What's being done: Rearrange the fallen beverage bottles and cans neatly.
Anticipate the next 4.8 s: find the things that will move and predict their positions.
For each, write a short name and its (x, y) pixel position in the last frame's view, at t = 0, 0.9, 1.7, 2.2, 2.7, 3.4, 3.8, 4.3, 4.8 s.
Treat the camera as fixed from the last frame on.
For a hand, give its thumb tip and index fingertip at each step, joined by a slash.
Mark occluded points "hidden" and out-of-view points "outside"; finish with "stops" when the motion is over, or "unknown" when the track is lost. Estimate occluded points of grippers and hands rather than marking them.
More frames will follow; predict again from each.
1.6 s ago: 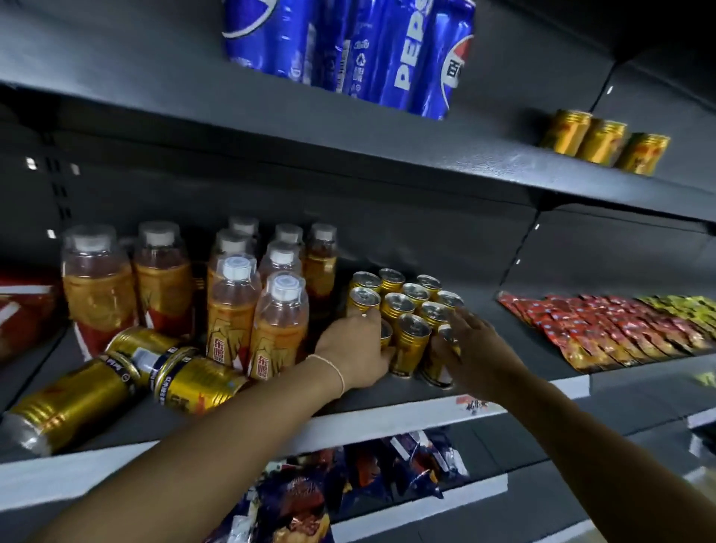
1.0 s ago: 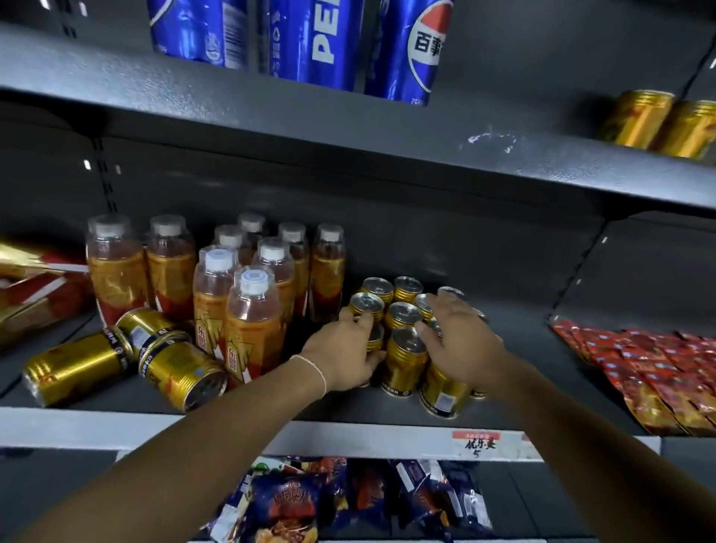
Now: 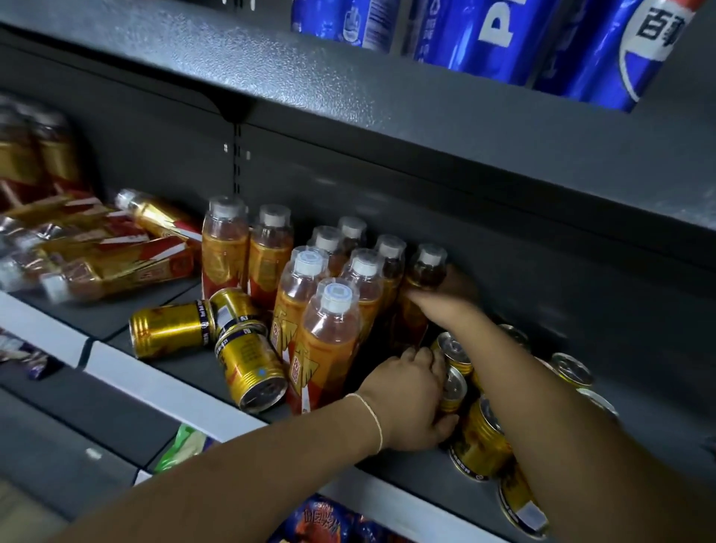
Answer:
amber drink bottle with clear cap: (418, 294) (488, 296) (20, 345) outside outside outside outside outside outside
left hand: (453, 410)/(439, 350) (435, 440)/(433, 354) outside outside outside outside outside outside outside
right hand: (396, 288)/(411, 280) (462, 284)/(482, 298) outside/(55, 279) outside outside outside outside outside outside

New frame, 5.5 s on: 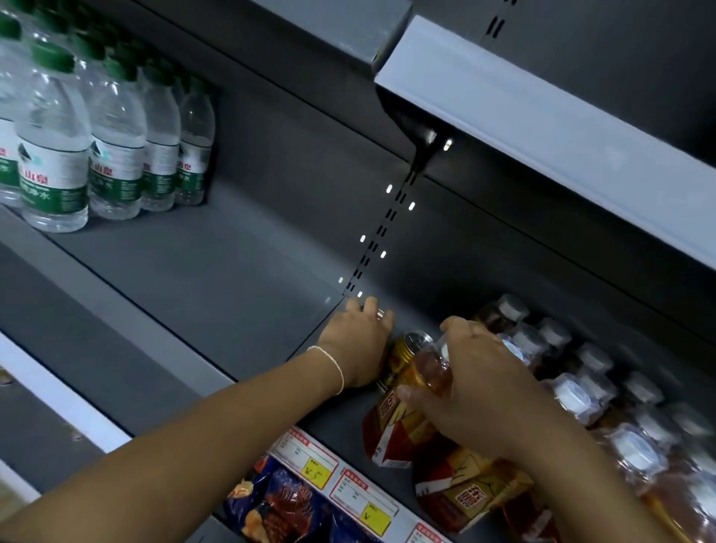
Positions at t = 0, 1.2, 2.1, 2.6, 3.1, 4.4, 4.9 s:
amber drink bottle with clear cap: (411, 405) (432, 403) stops
small gold can: (378, 325) outside hidden outside outside hidden hidden
left hand: (382, 346)/(387, 304) outside/(539, 476) unknown
right hand: (392, 386)/(429, 330) outside/(684, 502) unknown

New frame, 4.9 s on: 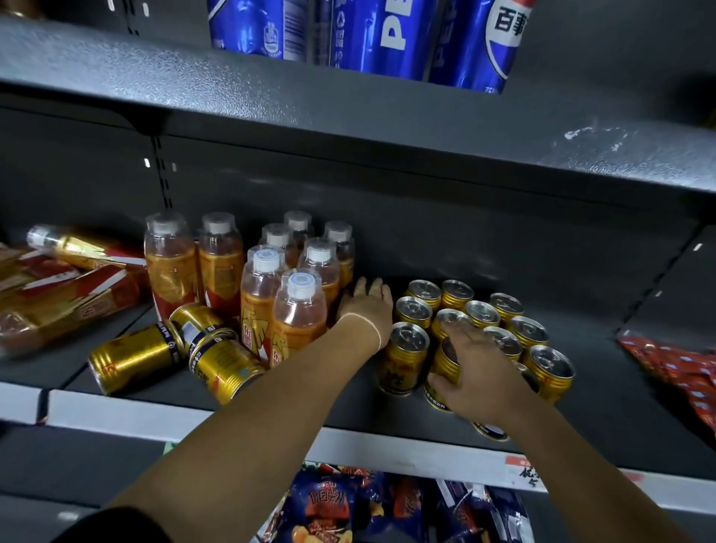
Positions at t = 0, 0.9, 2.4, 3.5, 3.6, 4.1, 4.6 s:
amber drink bottle with clear cap: (296, 320) (296, 320) outside outside outside outside outside
left hand: (367, 322)/(382, 278) (327, 413)/(349, 361) outside outside outside outside outside
right hand: (427, 370)/(444, 310) (331, 289)/(335, 292) outside outside outside outside outside

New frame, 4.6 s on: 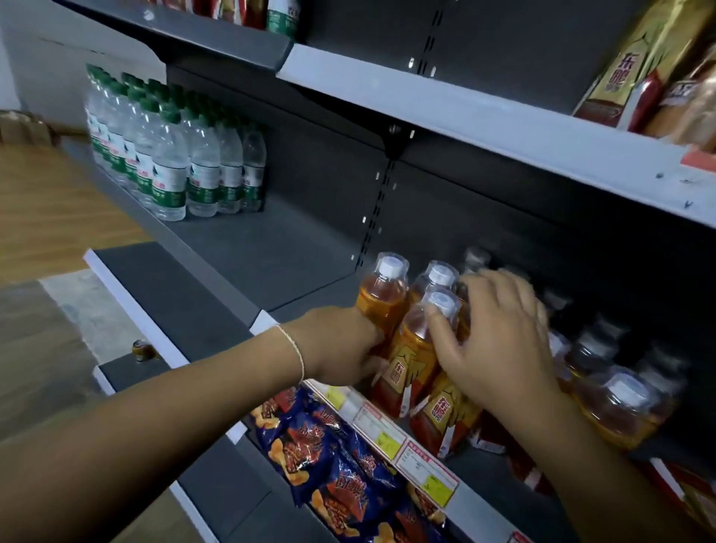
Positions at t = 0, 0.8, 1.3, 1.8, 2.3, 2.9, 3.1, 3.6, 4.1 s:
small gold can: hidden (365, 286) (365, 308) (373, 296) (380, 284) (306, 326) (341, 432) outside hidden
left hand: (387, 358)/(369, 348) (354, 276)/(350, 275) (395, 296)/(389, 290) (393, 306)/(396, 293) (379, 296)/(386, 267) (330, 324)/(324, 282) (378, 441)/(371, 377) outside unknown
right hand: (433, 308)/(463, 286) (392, 252)/(408, 258) (403, 250)/(403, 251) (405, 254)/(404, 249) (404, 254)/(406, 252) (438, 303)/(446, 309) (528, 485)/(532, 437) unknown

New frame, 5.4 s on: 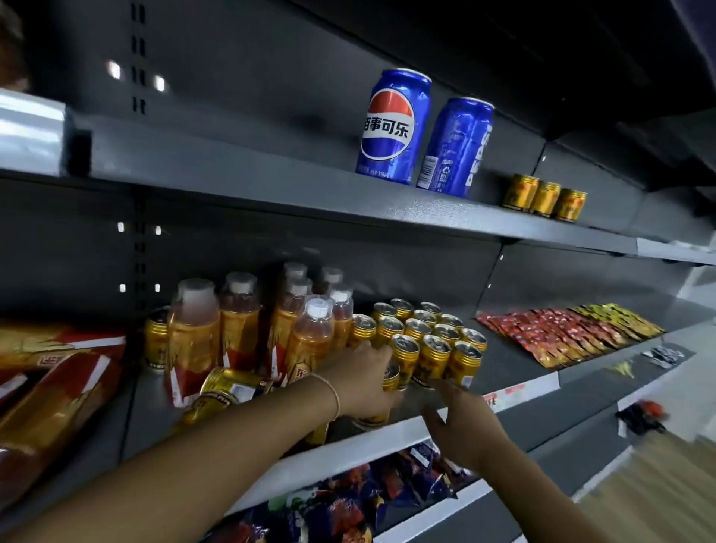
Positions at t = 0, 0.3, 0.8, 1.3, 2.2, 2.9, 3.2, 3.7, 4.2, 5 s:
amber drink bottle with clear cap: (339, 321) (339, 321) (339, 321) (339, 321) (343, 330) (369, 316) (392, 343) outside hidden hidden
small gold can: (378, 395) (382, 378) (380, 357) (380, 347) (382, 364) (382, 364) (382, 364) hidden hidden hidden
left hand: (406, 393)/(391, 355) (397, 377)/(386, 348) (391, 363)/(373, 332) (390, 355)/(368, 323) (380, 405)/(381, 345) (360, 418)/(358, 366) (323, 441)/(317, 379) outside unknown
right hand: (422, 405)/(416, 386) (423, 360)/(415, 352) (414, 337)/(409, 326) (399, 326)/(392, 316) (335, 334)/(329, 301) (356, 308)/(376, 285) (366, 324)/(382, 289) outside/(135, 456) unknown

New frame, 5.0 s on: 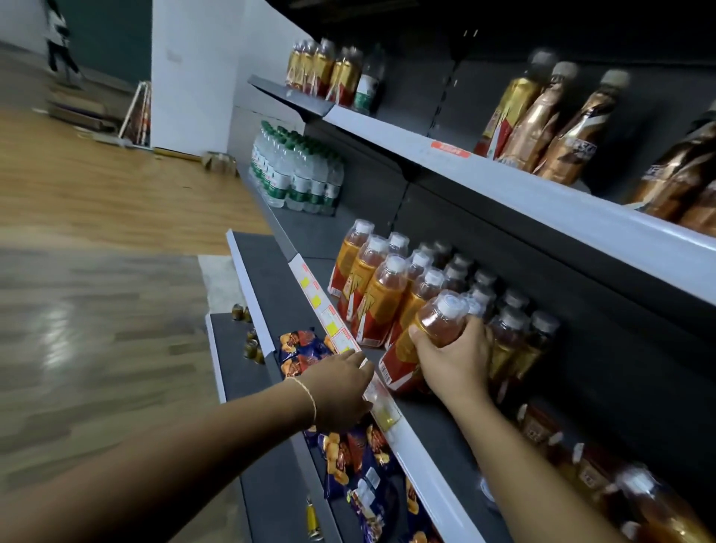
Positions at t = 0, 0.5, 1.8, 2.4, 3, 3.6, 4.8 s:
amber drink bottle with clear cap: (423, 341) (401, 328) hidden hidden hidden (402, 330) (402, 330)
amber drink bottle with clear cap: hidden hidden hidden hidden hidden outside (483, 377)
left hand: (373, 399)/(372, 362) (357, 375)/(368, 335) unknown
right hand: (414, 328)/(454, 317) (390, 311)/(434, 299) unknown

